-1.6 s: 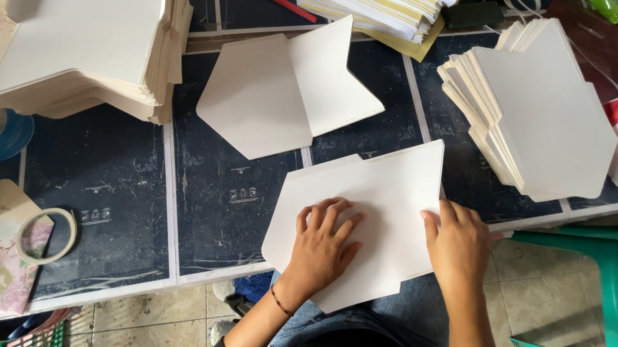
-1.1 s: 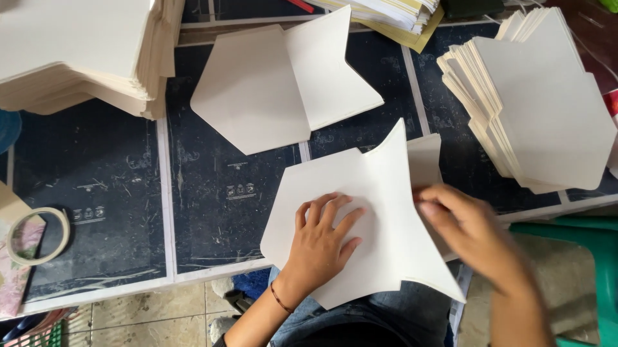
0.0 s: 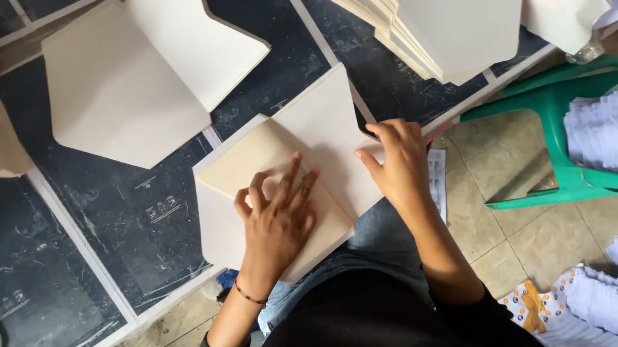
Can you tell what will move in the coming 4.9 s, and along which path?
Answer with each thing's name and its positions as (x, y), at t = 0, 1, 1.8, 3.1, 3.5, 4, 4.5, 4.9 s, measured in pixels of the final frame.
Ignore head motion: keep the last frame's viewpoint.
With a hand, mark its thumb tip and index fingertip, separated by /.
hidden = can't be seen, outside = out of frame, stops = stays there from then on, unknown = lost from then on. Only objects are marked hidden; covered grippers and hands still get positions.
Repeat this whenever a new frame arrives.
bunch of cream envelope blanks: (295, 183) (287, 188) (290, 185) (279, 192) (277, 194) (289, 197) (280, 203) (280, 202)
left hand: (306, 208)/(315, 174) (292, 214)/(300, 187) (297, 217)/(311, 175) (280, 232)/(293, 192) (245, 232)/(215, 202) (303, 223)/(310, 184) (295, 234)/(297, 200) (294, 235)/(296, 201)
right hand: (359, 155)/(368, 130) (321, 168)/(304, 134) (356, 153)/(367, 132) (308, 166)/(300, 134) (259, 210)/(255, 168) (360, 158)/(369, 137) (358, 160)/(370, 143) (351, 161)/(342, 165)

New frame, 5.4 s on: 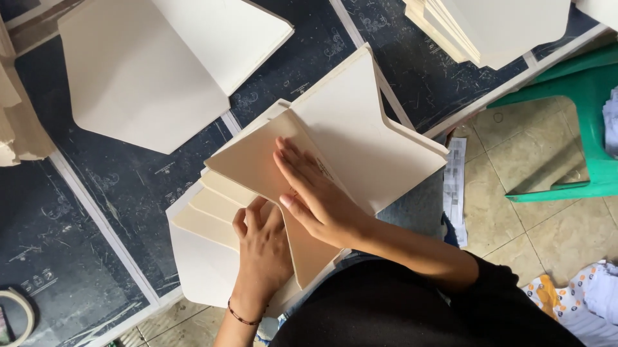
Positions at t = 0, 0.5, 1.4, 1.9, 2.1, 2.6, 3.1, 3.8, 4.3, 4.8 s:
bunch of cream envelope blanks: (285, 198) (280, 198) (250, 124) (163, 55) stops
bunch of cream envelope blanks: hidden hidden hidden (327, 170) (322, 165) (327, 167) (329, 175) (316, 178) (317, 179) (302, 182)
left hand: (282, 236)/(292, 203) (178, 225)/(191, 224) (222, 267)/(230, 226) (310, 212)/(311, 186) (316, 201)/(316, 179) (320, 200)/(318, 178) (317, 202)/(317, 179) (289, 202)/(277, 171) (325, 205)/(331, 176) (311, 213)/(312, 183)
right hand: (284, 196)/(276, 153) (412, 169)/(361, 156) (353, 171)/(350, 169) (332, 83)/(337, 36) (401, 113)/(400, 99) (375, 143)/(388, 134) (386, 134)/(371, 141) (294, 191)/(285, 152) (371, 150)/(386, 129) (372, 140)/(390, 129)

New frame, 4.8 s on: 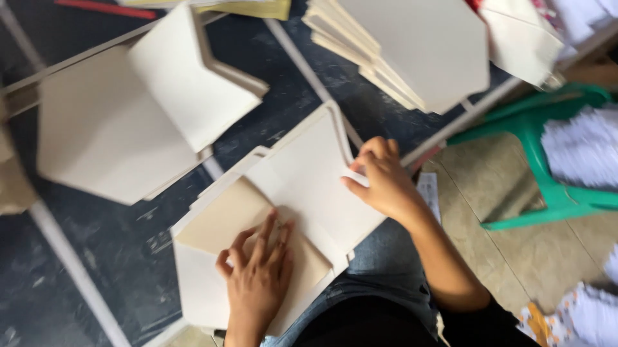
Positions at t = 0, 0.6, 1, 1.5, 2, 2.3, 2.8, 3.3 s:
bunch of cream envelope blanks: (280, 222) (272, 228) (270, 233) (281, 223) stops
left hand: (289, 252)/(289, 222) (284, 252)/(286, 222) (256, 256)/(249, 239) (291, 250)/(289, 209) (285, 259)/(297, 231) (289, 261)/(301, 227) (288, 260)/(301, 227) (284, 261)/(299, 226)
right hand: (342, 180)/(357, 169) (317, 190)/(301, 172) (269, 237)/(259, 197) (328, 196)/(322, 172) (353, 180)/(357, 159) (355, 180)/(357, 164) (343, 171)/(353, 159) (349, 171)/(355, 157)

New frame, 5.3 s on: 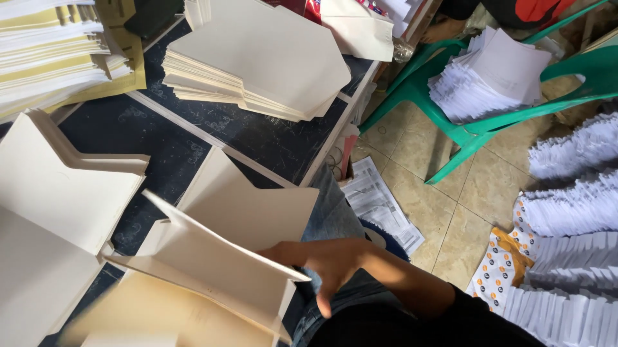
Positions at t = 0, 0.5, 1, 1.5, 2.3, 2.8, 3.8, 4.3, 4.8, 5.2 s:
bunch of cream envelope blanks: (198, 280) (204, 259) (213, 202) (26, 246) stops
bunch of cream envelope blanks: hidden hidden hidden (195, 265) (226, 259) (212, 272) (227, 261) (225, 273) (209, 292) (216, 279)
right hand: (320, 302)/(244, 257) (267, 279)/(240, 262) (252, 219)/(241, 165) (201, 176)/(186, 148) (263, 210)/(260, 191) (213, 247)/(191, 227) (261, 212)/(258, 189) (260, 209)/(257, 197) (211, 275)/(176, 245) (231, 264)/(207, 254)

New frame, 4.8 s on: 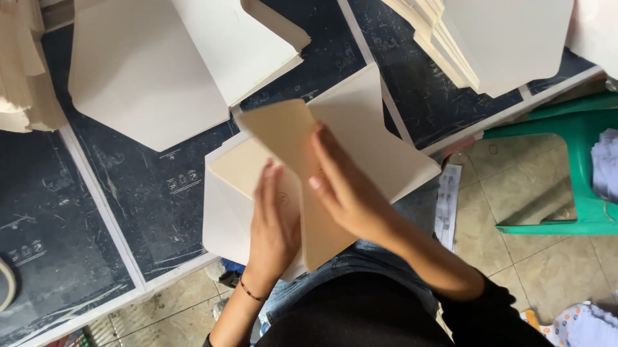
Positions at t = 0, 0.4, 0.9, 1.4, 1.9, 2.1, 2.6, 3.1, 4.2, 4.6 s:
bunch of cream envelope blanks: (295, 188) (302, 181) (298, 185) (299, 179) (279, 189) (267, 195) (267, 203) (311, 174) (180, 52) (180, 52)
left hand: (299, 209)/(272, 169) (314, 205)/(310, 164) (302, 210)/(324, 184) (298, 216)/(314, 185) (295, 215)/(304, 179) (265, 210)/(252, 183) (184, 224)/(149, 206) (301, 214)/(297, 157) (315, 204)/(312, 176) (317, 203)/(313, 174)
right hand: (317, 177)/(314, 131) (329, 179)/(318, 156) (378, 155)/(391, 138) (391, 138)/(388, 145) (317, 161)/(309, 116) (294, 178)/(284, 138) (308, 177)/(298, 140) (351, 268)/(342, 190) (387, 150)/(389, 133) (380, 149)/(388, 140)

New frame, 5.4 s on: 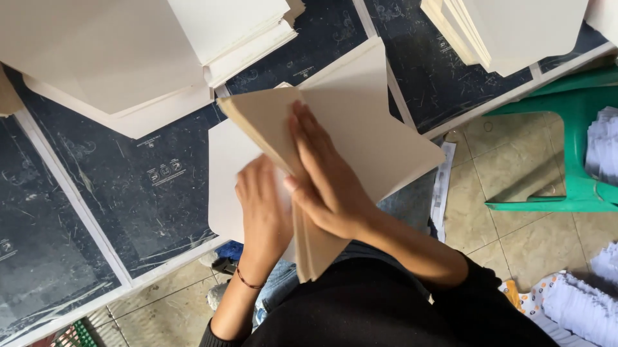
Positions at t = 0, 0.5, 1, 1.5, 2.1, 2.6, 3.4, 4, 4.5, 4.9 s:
bunch of cream envelope blanks: (295, 173) (306, 168) (296, 174) (310, 169) (289, 174) (306, 182) (329, 128) outside (140, 6) (140, 6)
left hand: (291, 189)/(274, 162) (318, 193)/(307, 149) (310, 204)/(325, 181) (313, 197)/(323, 172) (311, 204)/(303, 172) (192, 225)/(176, 194) (274, 307)/(296, 274) (246, 240)/(255, 224) (318, 189)/(313, 169) (316, 185)/(310, 169)
right hand: (289, 181)/(289, 120) (327, 153)/(315, 123) (378, 140)/(391, 122) (416, 114)/(397, 115) (288, 179)/(284, 135) (372, 158)/(345, 130) (394, 173)/(406, 123) (288, 16)/(299, 12) (386, 122)/(403, 91) (374, 139)/(388, 111)

